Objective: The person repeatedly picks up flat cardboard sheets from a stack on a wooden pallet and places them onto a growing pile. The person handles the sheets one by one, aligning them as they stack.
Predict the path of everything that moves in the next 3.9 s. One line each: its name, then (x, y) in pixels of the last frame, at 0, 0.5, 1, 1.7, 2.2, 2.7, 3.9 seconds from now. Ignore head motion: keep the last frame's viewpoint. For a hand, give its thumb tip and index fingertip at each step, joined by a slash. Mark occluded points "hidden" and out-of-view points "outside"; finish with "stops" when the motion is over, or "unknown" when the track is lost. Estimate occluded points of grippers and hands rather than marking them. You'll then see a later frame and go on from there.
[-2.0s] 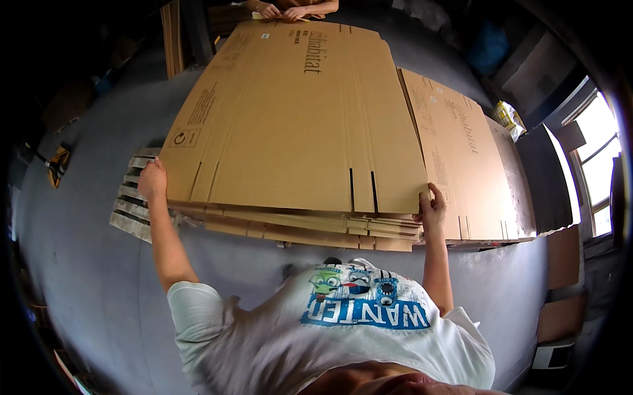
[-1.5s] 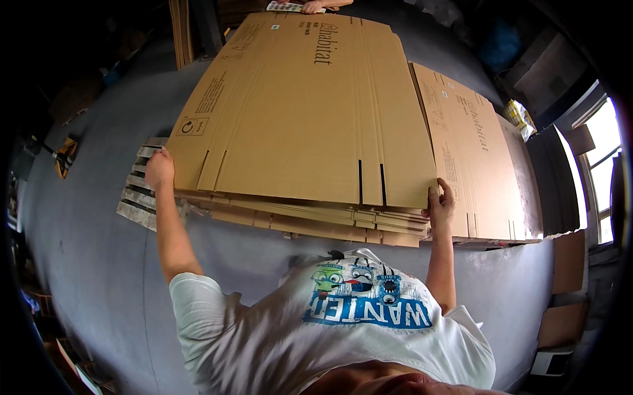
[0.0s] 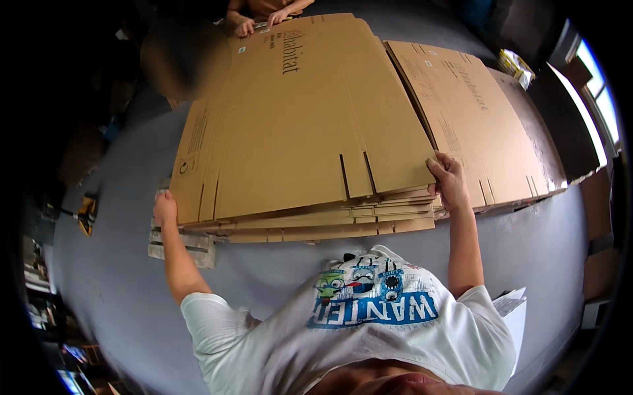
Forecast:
flat brown cardboard sheet: (292, 114) (365, 101) (488, 123) (478, 126) (460, 112) stops
flat brown cardboard sheet: hidden (341, 111) (341, 111) (341, 111) (278, 120) (264, 129) (276, 120)
left hand: (168, 191)/(167, 197) (234, 186)/(228, 172) (459, 163)/(444, 153) (376, 160)/(375, 149) (180, 198)/(172, 204) stops
right hand: (431, 160)/(428, 152) (537, 134)/(530, 128) (506, 181)/(501, 185) (484, 198)/(483, 209) (433, 177)/(438, 169) (442, 162)/(444, 157) (430, 164)/(422, 164)

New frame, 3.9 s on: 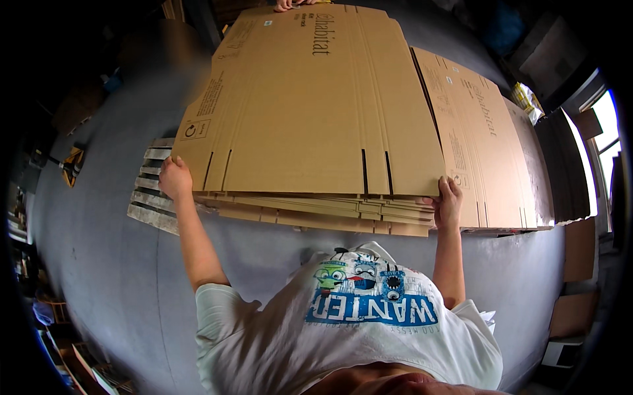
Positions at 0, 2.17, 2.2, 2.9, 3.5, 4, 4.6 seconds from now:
flat brown cardboard sheet: (307, 97) (492, 151) (489, 148) (477, 134) stops
flat brown cardboard sheet: hidden (372, 105) (372, 105) (300, 98) (293, 99) (300, 98) (309, 99)
left hand: (178, 158)/(171, 159) (386, 178)/(385, 167) (361, 167)/(359, 156) (179, 159)/(170, 161) stops
right hand: (444, 177)/(436, 175) (476, 220)/(474, 223) (476, 222)/(474, 226) (437, 181)/(446, 181) (442, 173)/(442, 172) stops

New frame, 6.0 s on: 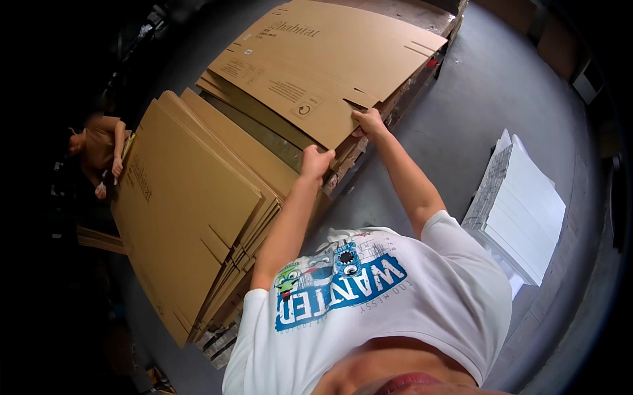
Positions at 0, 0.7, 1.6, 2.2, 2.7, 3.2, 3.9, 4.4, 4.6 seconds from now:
flat brown cardboard sheet: (321, 61) (297, 75) (209, 143) stops
flat brown cardboard sheet: (183, 207) (182, 214) (166, 242) (180, 238) (177, 235) (163, 238) (164, 237) (167, 237) (161, 235)
left hand: (335, 151)/(329, 148) (163, 303)/(156, 306) (167, 310)/(169, 325) (168, 312)/(170, 324) stops
right hand: (351, 110)/(353, 117) (366, 129)/(375, 138) (252, 190)/(254, 176) (271, 144)/(272, 133) (268, 147)/(269, 136) (248, 175)/(249, 165) (246, 175)/(248, 165) (246, 175)/(250, 167) (231, 169)/(229, 169)

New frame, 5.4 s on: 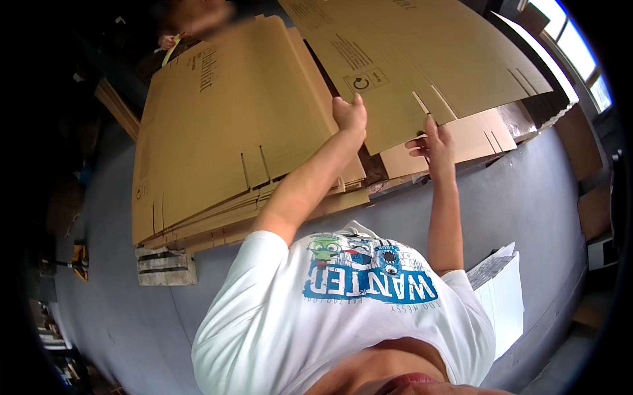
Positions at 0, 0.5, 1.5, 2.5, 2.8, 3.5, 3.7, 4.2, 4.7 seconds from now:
flat brown cardboard sheet: (415, 49) (412, 88) (387, 79) (387, 79) (387, 79) (387, 79) (387, 79) (387, 79) hidden
flat brown cardboard sheet: (228, 128) (228, 128) (176, 156) (197, 145) (190, 138) (193, 129) (197, 122) (315, 80) (413, 76)
left hand: (356, 95)/(349, 100) (341, 133)/(340, 128) (141, 219)/(139, 221) (145, 206)/(142, 216) (143, 204)/(137, 212) (143, 207)/(136, 216) (139, 204)/(134, 213) (206, 164)/(210, 162) (379, 128)/(371, 129)
right hand: (431, 117)/(421, 120) (421, 160)/(419, 160) (335, 126)/(350, 127) (348, 117)/(352, 115) (325, 122)/(337, 122) (317, 122)/(326, 118) (319, 106)/(319, 101) (517, 61)/(507, 59) (428, 137)/(422, 141)

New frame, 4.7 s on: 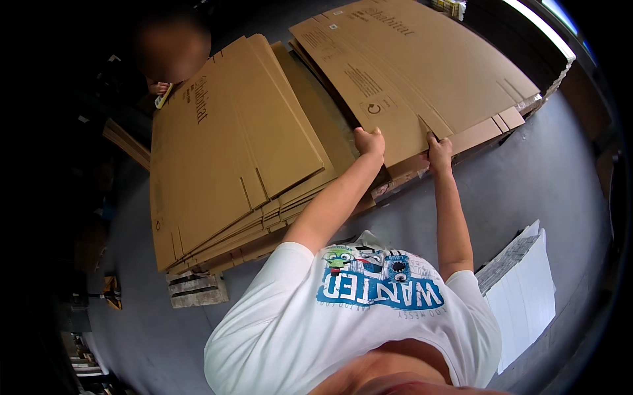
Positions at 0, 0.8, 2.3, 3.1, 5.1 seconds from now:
flat brown cardboard sheet: (405, 69) (381, 74) (381, 74) (381, 74) hidden
flat brown cardboard sheet: (223, 148) (224, 155) (201, 169) (223, 145) hidden
left hand: (379, 130)/(372, 132) (164, 245)/(159, 251) (165, 244)/(160, 248) (163, 237)/(168, 239) (172, 240)/(170, 239)
right hand: (429, 131)/(424, 136) (364, 148)/(372, 139) (322, 141)/(332, 143) (361, 62)/(359, 68) (351, 112)/(369, 117)

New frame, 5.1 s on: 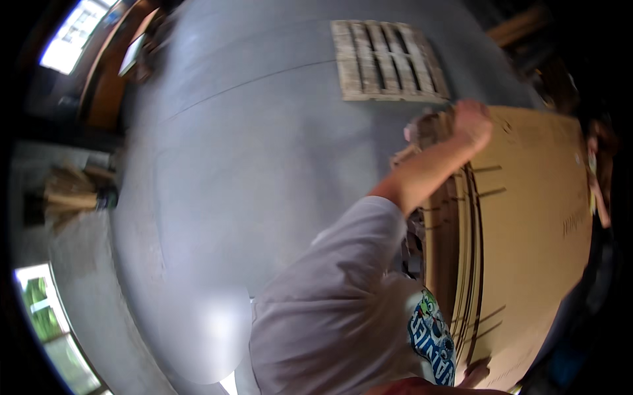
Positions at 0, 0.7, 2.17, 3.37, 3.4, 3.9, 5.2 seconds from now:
flat brown cardboard sheet: (524, 237) (520, 241) (542, 238) (487, 374) (490, 372) (500, 369) (500, 369)
flat brown cardboard sheet: hidden hidden hidden (546, 267) (546, 267) (552, 236) (550, 221)
left hand: (478, 124)/(475, 115) (477, 128)/(474, 125) (485, 106)/(476, 98) (502, 297)/(503, 295) (510, 266)/(510, 263) (469, 112)/(464, 96) (476, 104)/(465, 96)
right hand: (490, 352)/(480, 359) (477, 348)/(479, 352) (506, 368)/(505, 362) (438, 383)/(437, 381) (437, 384)/(436, 382) (478, 360)/(479, 362) (486, 352)/(478, 353)

